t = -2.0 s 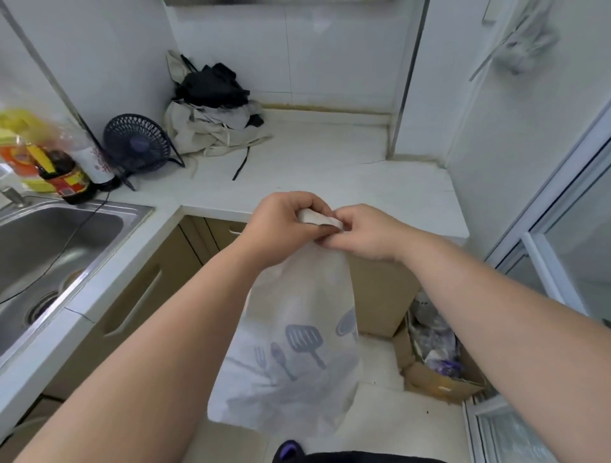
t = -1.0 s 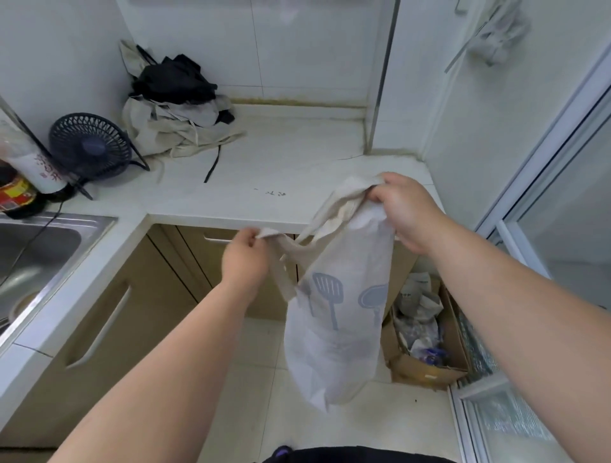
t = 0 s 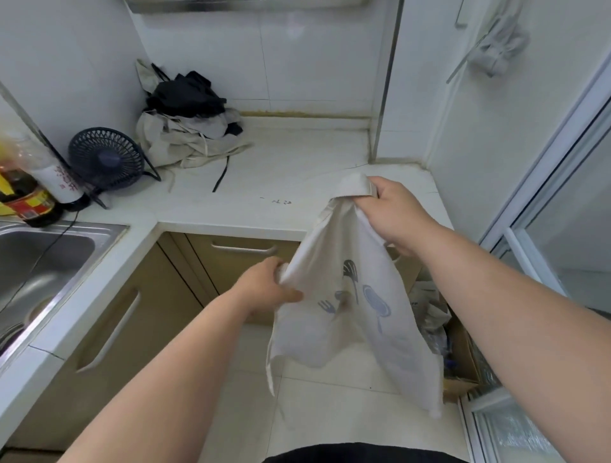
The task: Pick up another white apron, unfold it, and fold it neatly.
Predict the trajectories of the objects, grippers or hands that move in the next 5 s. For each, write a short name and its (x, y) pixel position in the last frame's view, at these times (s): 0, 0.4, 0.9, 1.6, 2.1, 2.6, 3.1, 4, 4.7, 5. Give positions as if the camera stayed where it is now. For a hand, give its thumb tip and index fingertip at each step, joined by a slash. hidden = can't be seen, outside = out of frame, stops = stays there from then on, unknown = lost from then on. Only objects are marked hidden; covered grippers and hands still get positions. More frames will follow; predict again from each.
white apron with utensil print: (348, 301) (352, 305) (317, 311) (307, 288) (259, 242) (279, 179) (292, 137) (291, 181) (285, 186) (279, 180)
left hand: (307, 289)/(288, 263) (289, 239)/(294, 238) (241, 231)/(240, 240) (224, 203)/(218, 215) (180, 127)/(193, 132) (226, 74)/(239, 66) (252, 49)/(261, 47) (266, 161)/(262, 164) (248, 157)/(251, 157) (248, 157)/(247, 150)
right hand: (350, 191)/(339, 190) (381, 190)/(394, 205) (375, 221)/(379, 230) (368, 198)/(359, 198) (309, 127)/(304, 121) (307, 67)/(306, 55) (309, 50)/(306, 42) (283, 163)/(287, 163) (263, 158)/(275, 155) (258, 154)/(263, 157)

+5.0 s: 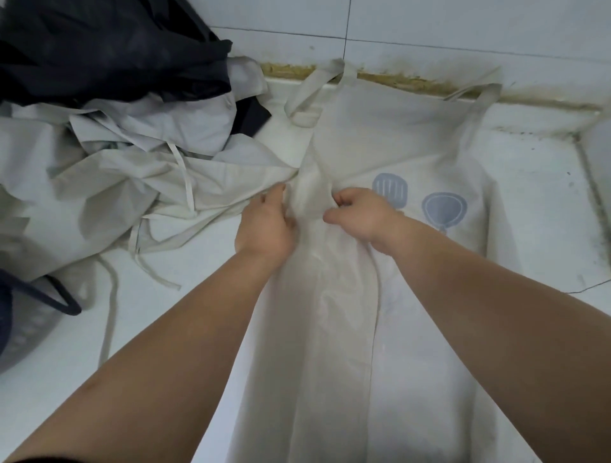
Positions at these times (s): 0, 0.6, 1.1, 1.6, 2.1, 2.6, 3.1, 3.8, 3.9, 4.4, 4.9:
white apron with utensil print: (370, 296) (370, 289) (387, 291) (418, 310) (422, 330) (404, 333) (401, 354) (416, 404) (417, 413) (434, 427) (439, 455)
left hand: (289, 213)/(284, 187) (293, 218)/(304, 218) (326, 233)/(297, 213) (494, 325)/(454, 289) (458, 329)/(441, 283) (392, 334)/(400, 310) (381, 393)/(356, 346) outside outside outside outside
right hand: (318, 222)/(328, 220) (331, 235)/(328, 223) (537, 142)/(557, 128) (522, 290)/(532, 292) (527, 317)/(521, 327) (405, 352)/(399, 308) outside outside outside outside outside

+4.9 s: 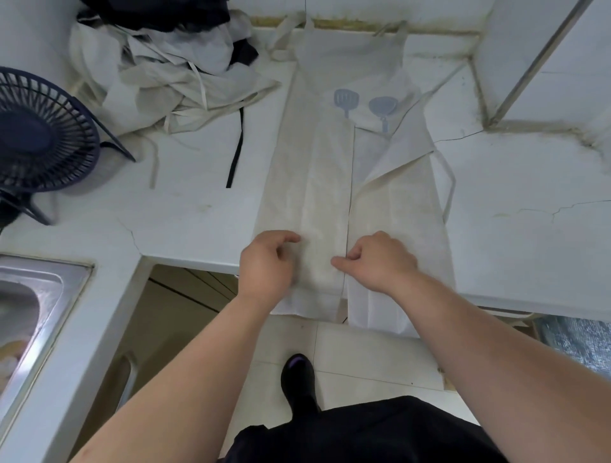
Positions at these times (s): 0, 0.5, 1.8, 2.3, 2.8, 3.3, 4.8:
white apron with utensil print: (350, 177) (349, 178) (345, 187) (350, 186) (365, 192) (365, 188) (351, 180)
left hand: (275, 249)/(297, 236) (254, 252)/(266, 231) (277, 284)/(275, 283) (309, 280)/(288, 248) (371, 267)/(352, 254) (352, 255)/(346, 261) (356, 154)/(365, 129)
right hand: (331, 258)/(366, 276) (330, 260)/(347, 274) (337, 271)/(337, 252) (450, 261)/(445, 234) (450, 278)/(443, 289) (425, 300)/(446, 282) (408, 137)/(433, 150)

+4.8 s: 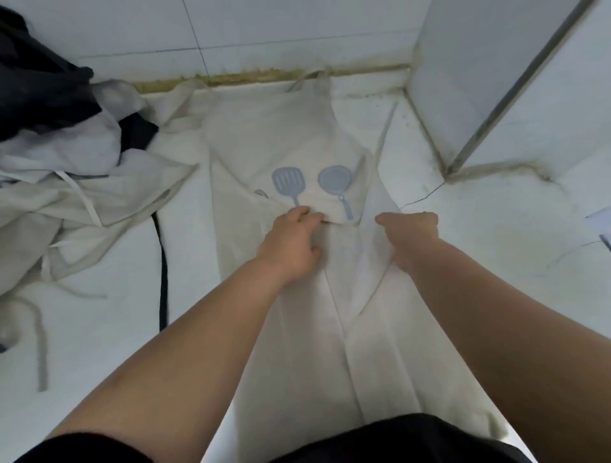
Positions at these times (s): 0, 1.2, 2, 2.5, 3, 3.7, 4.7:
white apron with utensil print: (320, 277) (324, 250) (314, 252) (313, 238) (312, 236) (306, 236) (313, 234)
left hand: (318, 247)/(320, 210) (332, 217)/(332, 193) (184, 244)/(188, 240) (266, 193)/(267, 179) (246, 184)/(240, 167) (253, 185)/(249, 171) (265, 194)/(262, 198)
right hand: (373, 217)/(400, 216) (402, 154)/(399, 129) (335, 210)/(345, 183) (352, 148)/(355, 145) (337, 149)/(336, 145) (329, 140)/(326, 138) (326, 170)/(336, 177)

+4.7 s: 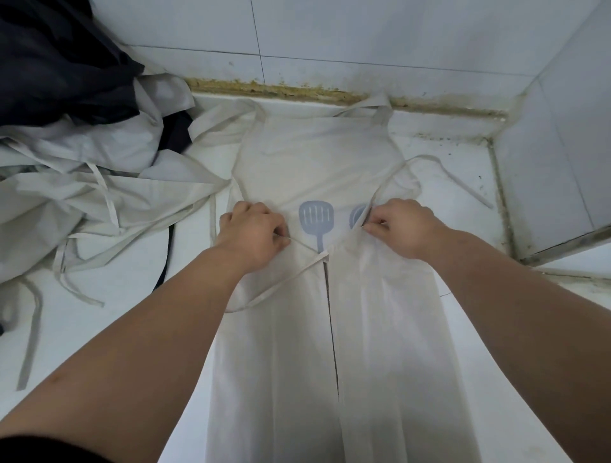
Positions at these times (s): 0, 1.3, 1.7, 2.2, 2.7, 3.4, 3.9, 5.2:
white apron with utensil print: (329, 291) (340, 327) (344, 356) (343, 386) (353, 328) (349, 305) (347, 315) (339, 335)
left hand: (288, 232)/(285, 234) (319, 356)/(303, 326) (304, 415)/(268, 363) (276, 433)/(274, 382) (343, 301)/(329, 266) (353, 271)/(350, 269) (318, 268)/(320, 267) (235, 313)/(205, 278)
right hand: (364, 222)/(374, 233) (386, 359)/(389, 317) (367, 417)/(378, 359) (390, 408)/(402, 368) (403, 246)/(402, 221) (363, 207)/(354, 199) (392, 218)/(378, 203) (416, 341)/(427, 304)

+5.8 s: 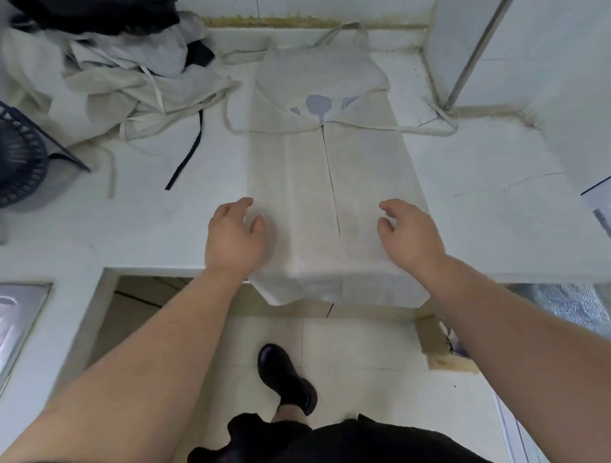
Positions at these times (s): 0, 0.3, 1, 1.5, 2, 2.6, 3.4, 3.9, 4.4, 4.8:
white apron with utensil print: (329, 167) (335, 187) (338, 203) (343, 223) (343, 207) (335, 185) (327, 180) (324, 175) (321, 164) (319, 161)
left hand: (255, 216)/(248, 197) (254, 275)/(250, 271) (259, 280)/(267, 284) (264, 313)/(248, 293) (261, 292)/(263, 309) (232, 265)/(237, 276) (233, 263)/(240, 255) (204, 258)/(229, 247) (234, 236)/(229, 253) (272, 234)/(280, 207)
right hand: (386, 217)/(382, 202) (432, 255)/(422, 239) (427, 285)/(424, 282) (429, 290)/(425, 286) (432, 270)/(440, 288) (431, 244)/(433, 259) (430, 256)/(419, 246) (429, 280)/(411, 263) (418, 235)/(424, 254) (404, 229)/(404, 202)

